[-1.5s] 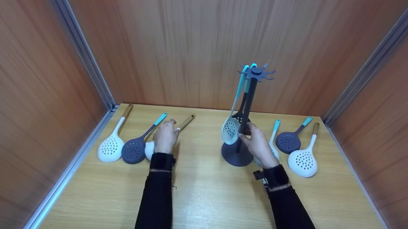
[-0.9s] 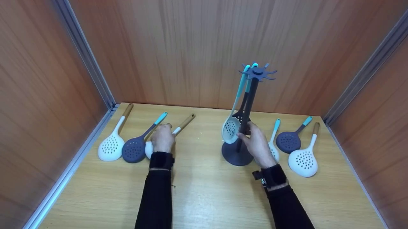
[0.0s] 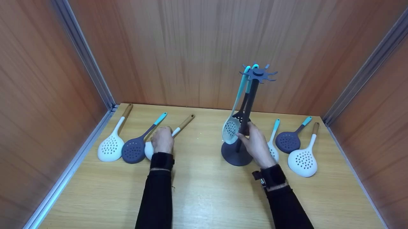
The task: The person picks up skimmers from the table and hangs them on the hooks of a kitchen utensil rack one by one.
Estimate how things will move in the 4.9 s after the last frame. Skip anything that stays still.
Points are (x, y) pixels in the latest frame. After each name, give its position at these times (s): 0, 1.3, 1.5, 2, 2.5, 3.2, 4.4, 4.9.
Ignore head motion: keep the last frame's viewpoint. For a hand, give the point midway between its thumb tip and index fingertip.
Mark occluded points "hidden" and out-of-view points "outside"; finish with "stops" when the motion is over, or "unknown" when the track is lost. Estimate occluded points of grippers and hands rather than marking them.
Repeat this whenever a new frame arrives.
white ladle with wooden handle: (172, 134) (176, 130) (177, 129) (177, 125) (178, 118) (181, 113) (183, 105) (184, 103)
left hand: (168, 136) (171, 130) (172, 130) (174, 126) (175, 121) (177, 115) (178, 108) (180, 108)

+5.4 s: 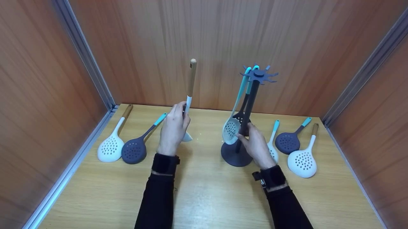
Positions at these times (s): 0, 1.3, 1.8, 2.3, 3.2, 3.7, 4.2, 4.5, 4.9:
white ladle with wooden handle: (188, 104) (201, 106) (207, 108) (211, 110) (217, 111) (220, 111) (222, 112) stops
left hand: (184, 108) (196, 111) (202, 112) (206, 114) (212, 114) (215, 115) (216, 116) stops

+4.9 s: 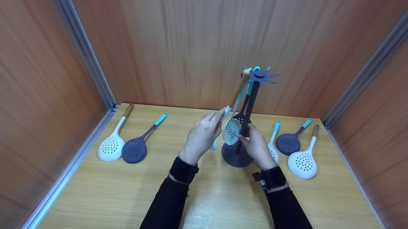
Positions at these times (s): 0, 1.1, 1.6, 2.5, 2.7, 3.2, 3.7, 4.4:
left hand: (220, 116) (227, 120) (223, 117) (192, 109) (185, 109) (172, 111) (163, 116) (156, 123)

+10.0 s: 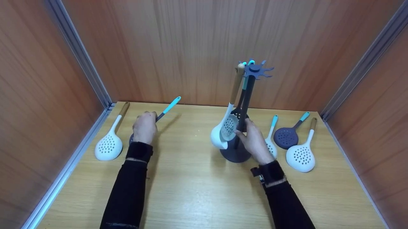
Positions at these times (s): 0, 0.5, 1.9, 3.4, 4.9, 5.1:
dark gray skimmer with turquoise handle: (152, 123) (159, 119) (164, 114) (174, 113) (191, 116) (193, 116)
left hand: (149, 121) (157, 117) (163, 113) (172, 111) (189, 116) (191, 117)

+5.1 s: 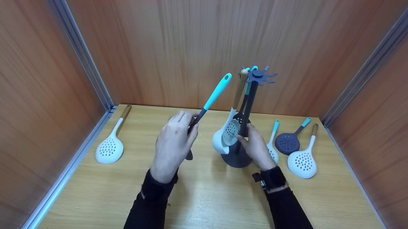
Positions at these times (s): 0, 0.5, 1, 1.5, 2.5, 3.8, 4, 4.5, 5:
dark gray skimmer with turquoise handle: (196, 121) (202, 122) (206, 123) (209, 123) (213, 124) (225, 127) (227, 127) stops
left hand: (194, 122) (199, 122) (204, 123) (207, 124) (210, 125) (223, 130) (225, 130) (227, 131) (222, 125)

